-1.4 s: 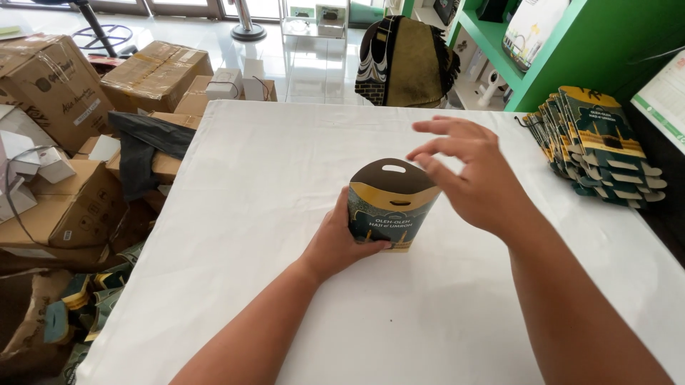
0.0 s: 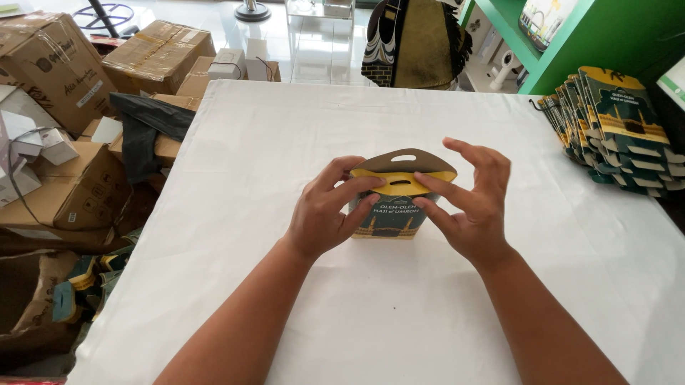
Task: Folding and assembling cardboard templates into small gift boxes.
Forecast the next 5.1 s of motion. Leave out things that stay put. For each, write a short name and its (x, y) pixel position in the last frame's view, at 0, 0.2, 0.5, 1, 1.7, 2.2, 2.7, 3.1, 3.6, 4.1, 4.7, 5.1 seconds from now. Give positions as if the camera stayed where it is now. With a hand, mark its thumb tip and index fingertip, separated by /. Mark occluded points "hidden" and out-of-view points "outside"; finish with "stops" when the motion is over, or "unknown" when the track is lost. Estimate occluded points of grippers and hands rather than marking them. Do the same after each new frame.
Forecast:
green and yellow cardboard gift box: (394, 203) (395, 202) (394, 203) (405, 196) (396, 195) (396, 203) (395, 202) (389, 202) (389, 198) (377, 204) (403, 234) (385, 204)
left hand: (375, 196)/(379, 183) (373, 194)/(371, 176) (373, 192)/(363, 174) (363, 184)/(385, 168) (366, 185)/(371, 172) (373, 195)/(371, 190) (370, 193)/(371, 191) (347, 181)/(371, 189) (388, 215)/(383, 181) (392, 216)/(385, 191) (382, 195)/(383, 183) (356, 167)/(354, 158)
right hand: (417, 195)/(417, 176) (418, 198)/(422, 174) (425, 196)/(436, 170) (389, 244)/(408, 174) (428, 187)/(429, 162) (437, 190)/(408, 179) (431, 191)/(411, 186) (413, 204)/(407, 196) (411, 204)/(407, 189) (395, 198)/(401, 198) (424, 122)/(422, 90) (415, 174)/(431, 140)

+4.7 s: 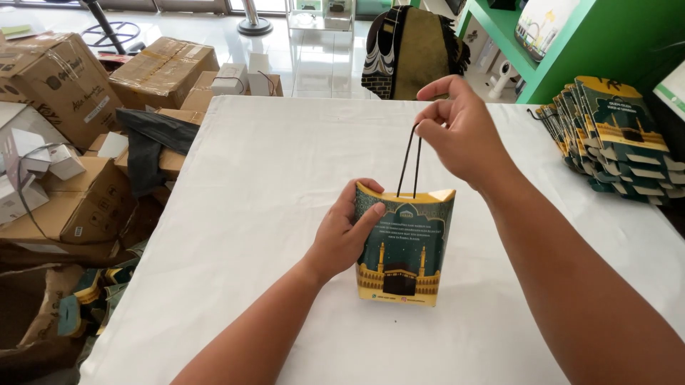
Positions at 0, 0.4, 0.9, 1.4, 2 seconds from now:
green and yellow cardboard gift box: (401, 246) (383, 216) (396, 193) (379, 193) (322, 149)
left hand: (380, 208)/(380, 196) (353, 181)/(352, 171) (367, 191)/(337, 169) (356, 195)/(379, 196) (305, 176)/(297, 167)
right hand: (419, 135)/(417, 105) (411, 186)/(427, 152) (416, 212)/(438, 176) (379, 249)/(370, 223) (404, 240)/(414, 206)

